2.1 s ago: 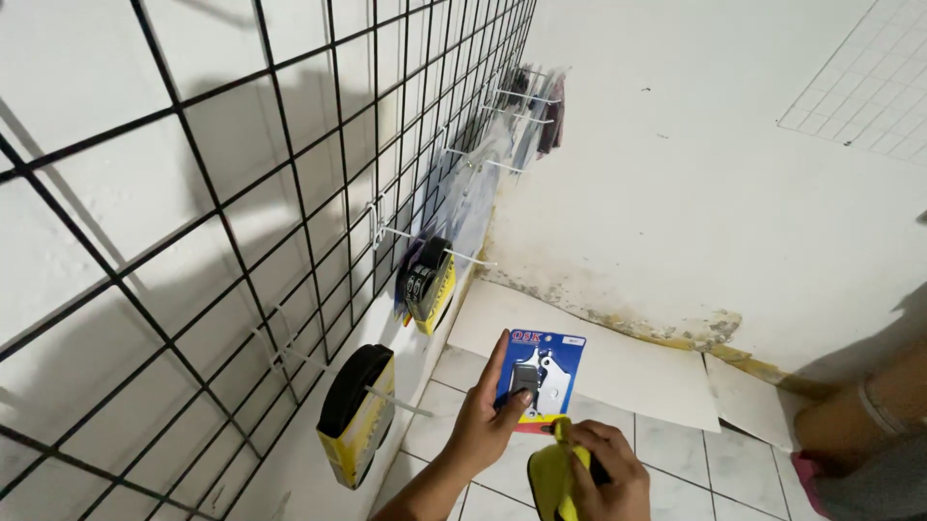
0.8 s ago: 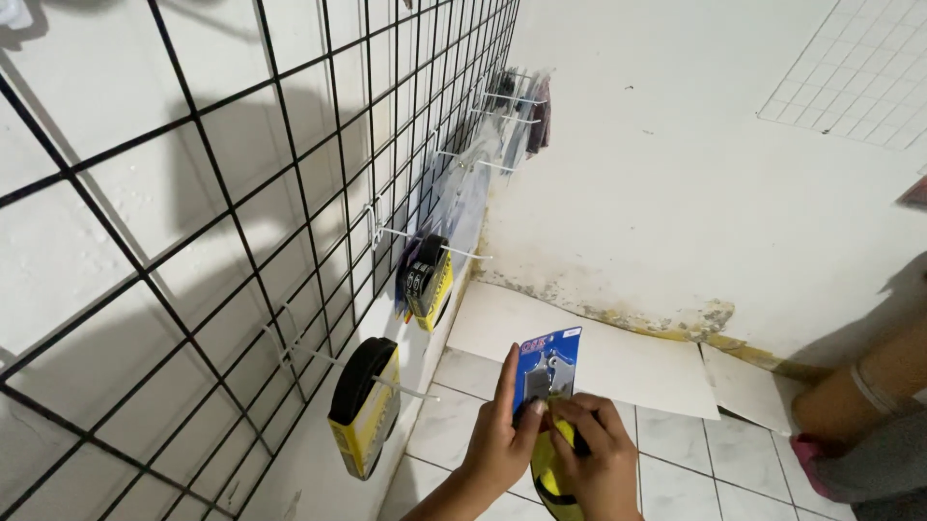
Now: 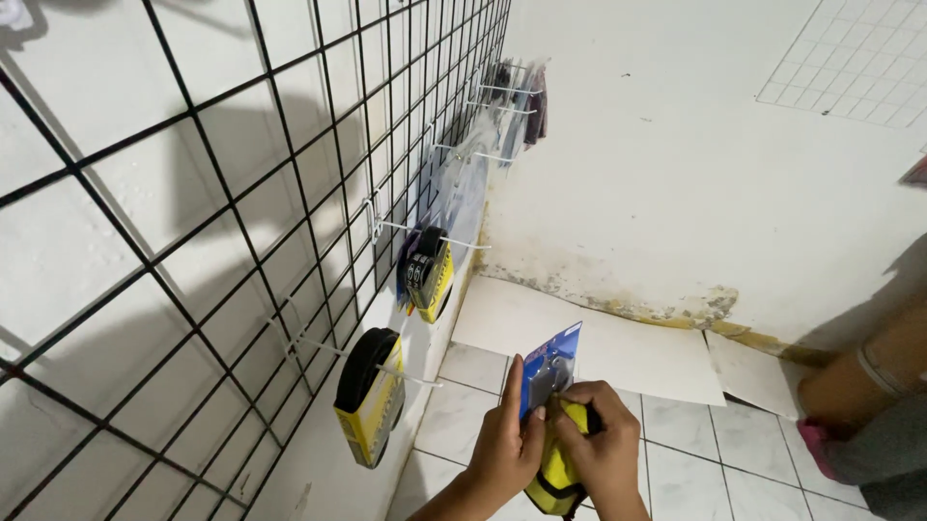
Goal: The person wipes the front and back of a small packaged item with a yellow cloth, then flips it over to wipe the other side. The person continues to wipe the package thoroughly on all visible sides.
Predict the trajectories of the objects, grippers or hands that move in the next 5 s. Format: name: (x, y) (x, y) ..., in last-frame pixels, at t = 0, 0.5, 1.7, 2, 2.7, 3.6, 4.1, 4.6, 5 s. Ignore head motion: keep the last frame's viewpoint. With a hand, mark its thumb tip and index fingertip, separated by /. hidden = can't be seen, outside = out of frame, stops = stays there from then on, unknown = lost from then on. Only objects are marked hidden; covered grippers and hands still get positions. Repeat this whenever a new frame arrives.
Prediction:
blue brake pad package: (547, 375) (549, 369) (558, 344) (556, 339) (546, 332) (528, 319) (520, 325) (517, 334) (525, 341)
yellow cloth with black trim: (561, 460) (565, 435) (568, 397) (553, 400) (532, 415) (534, 418) (541, 400) (548, 408) (534, 423)
left hand: (540, 419)/(517, 360) (540, 413)/(518, 352) (542, 383)/(544, 332) (534, 384)/(544, 324) (476, 337)/(535, 316) (510, 338)/(514, 308) (510, 347)/(506, 319) (508, 355)/(502, 323) (512, 363)/(511, 337)
right hand: (556, 420)/(566, 406) (559, 410)/(567, 396) (572, 370)/(571, 345) (543, 383)/(542, 355) (522, 391)/(521, 361) (522, 399)/(517, 370) (544, 394)/(534, 363) (553, 396)/(548, 371) (527, 408)/(529, 387)

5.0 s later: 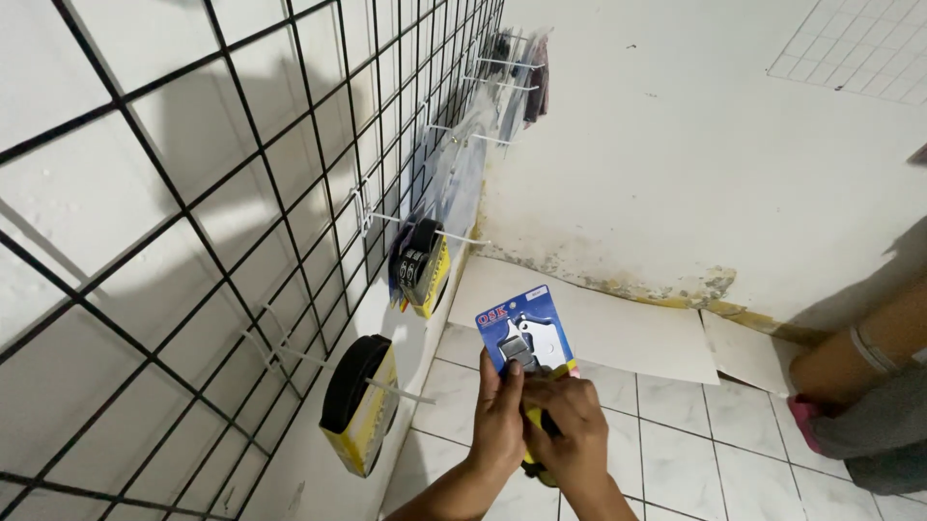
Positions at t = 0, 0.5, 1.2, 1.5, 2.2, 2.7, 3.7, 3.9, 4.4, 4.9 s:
blue brake pad package: (529, 343) (529, 352) (530, 352) (542, 361) (549, 360) (552, 365) (527, 352) (527, 350) (529, 356) (552, 381)
yellow cloth with black trim: (537, 430) (565, 434) (546, 443) (555, 444) (563, 437) (565, 435) (553, 434) (547, 444) (556, 447) (595, 433)
left hand: (515, 367)/(514, 339) (518, 373)/(513, 338) (521, 380)/(516, 341) (536, 388)/(533, 348) (539, 391)/(539, 351) (541, 393)/(544, 353) (516, 374)/(485, 328) (516, 378)/(480, 332) (518, 380)/(482, 335) (536, 396)/(518, 340)
right hand: (530, 413)/(532, 393) (575, 417)/(572, 390) (547, 424)/(550, 397) (556, 412)/(563, 381) (558, 409)/(566, 382) (560, 399)/(563, 370) (563, 417)/(570, 386) (538, 424)/(549, 397) (570, 428)/(567, 394) (600, 389)/(599, 365)

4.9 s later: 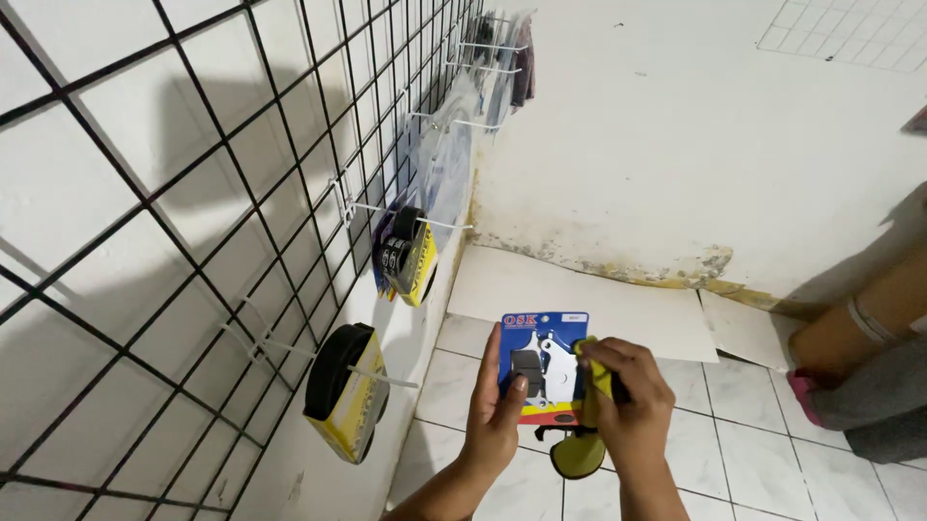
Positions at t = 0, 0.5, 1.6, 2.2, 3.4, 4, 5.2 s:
blue brake pad package: (542, 369) (556, 385) (531, 345) (527, 339) (529, 366) (531, 369) (545, 379)
yellow cloth with black trim: (585, 420) (584, 430) (555, 402) (541, 416) (551, 409) (551, 411) (561, 419)
left hand: (525, 384)/(507, 329) (531, 394)/(518, 335) (517, 369)/(511, 345) (514, 371)/(503, 346) (518, 394)/(502, 349) (520, 400)/(509, 355) (532, 411)/(531, 371)
right hand: (590, 376)/(588, 352) (600, 376)/(603, 352) (578, 391)/(580, 344) (546, 401)/(559, 353) (572, 383)/(578, 356) stops

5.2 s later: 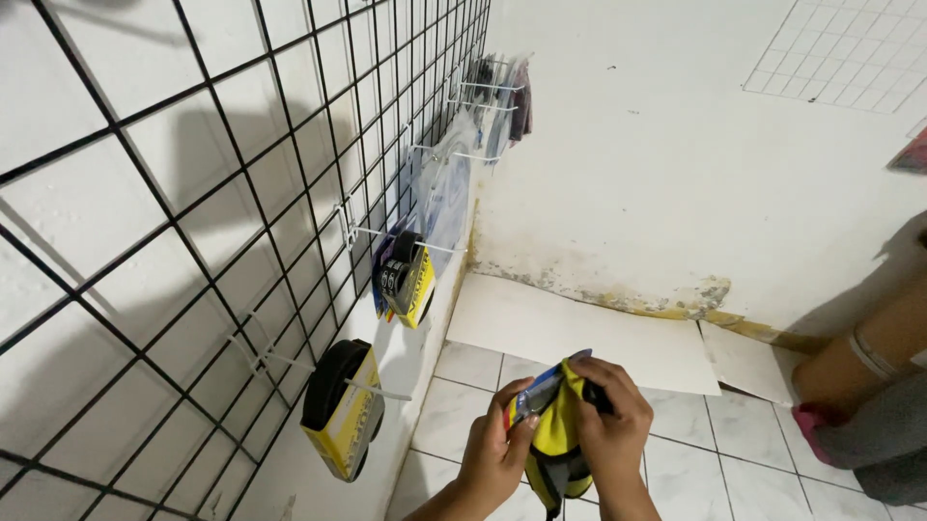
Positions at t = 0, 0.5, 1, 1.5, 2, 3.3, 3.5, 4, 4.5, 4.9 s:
blue brake pad package: (540, 392) (540, 394) (542, 398) (563, 387) (536, 395) (530, 386) (533, 388) (530, 379) (532, 379) (516, 368)
yellow cloth with black trim: (558, 433) (561, 428) (558, 438) (599, 407) (550, 441) (550, 427) (559, 426) (546, 425) (556, 423) (537, 424)
left hand: (528, 425)/(526, 385) (530, 427)/(527, 389) (529, 428)/(531, 392) (521, 436)/(536, 386) (525, 429)/(530, 384) (519, 411)/(522, 379) (527, 416)/(530, 383) (520, 407)/(518, 374) (524, 411)/(523, 376) (504, 396)/(496, 377)
right hand: (573, 398)/(571, 371) (583, 398)/(576, 365) (587, 411)/(570, 376) (533, 426)/(533, 414) (546, 413)/(540, 399) (578, 414)/(561, 383) (584, 399)/(571, 365) (571, 412)/(558, 378) (585, 398)/(577, 365) (564, 419)/(550, 384)

